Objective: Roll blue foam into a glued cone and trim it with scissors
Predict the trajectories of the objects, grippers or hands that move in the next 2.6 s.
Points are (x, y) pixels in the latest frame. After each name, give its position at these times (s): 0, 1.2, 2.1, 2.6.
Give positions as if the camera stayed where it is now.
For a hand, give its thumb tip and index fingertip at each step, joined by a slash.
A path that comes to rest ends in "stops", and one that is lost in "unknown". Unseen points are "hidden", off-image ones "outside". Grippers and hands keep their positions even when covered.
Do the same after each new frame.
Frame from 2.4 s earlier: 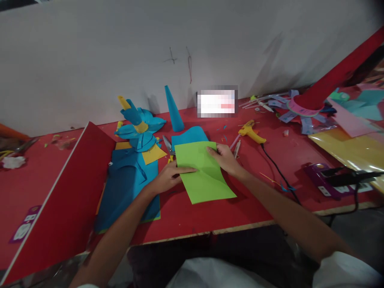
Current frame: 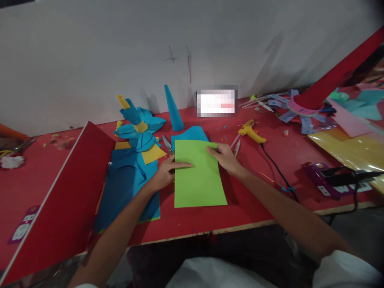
lime green foam sheet: (199, 174) (196, 158) (193, 162) (194, 162)
left hand: (187, 172)/(192, 167) (186, 167)/(186, 167) (179, 157)/(176, 147) (179, 158)/(177, 152)

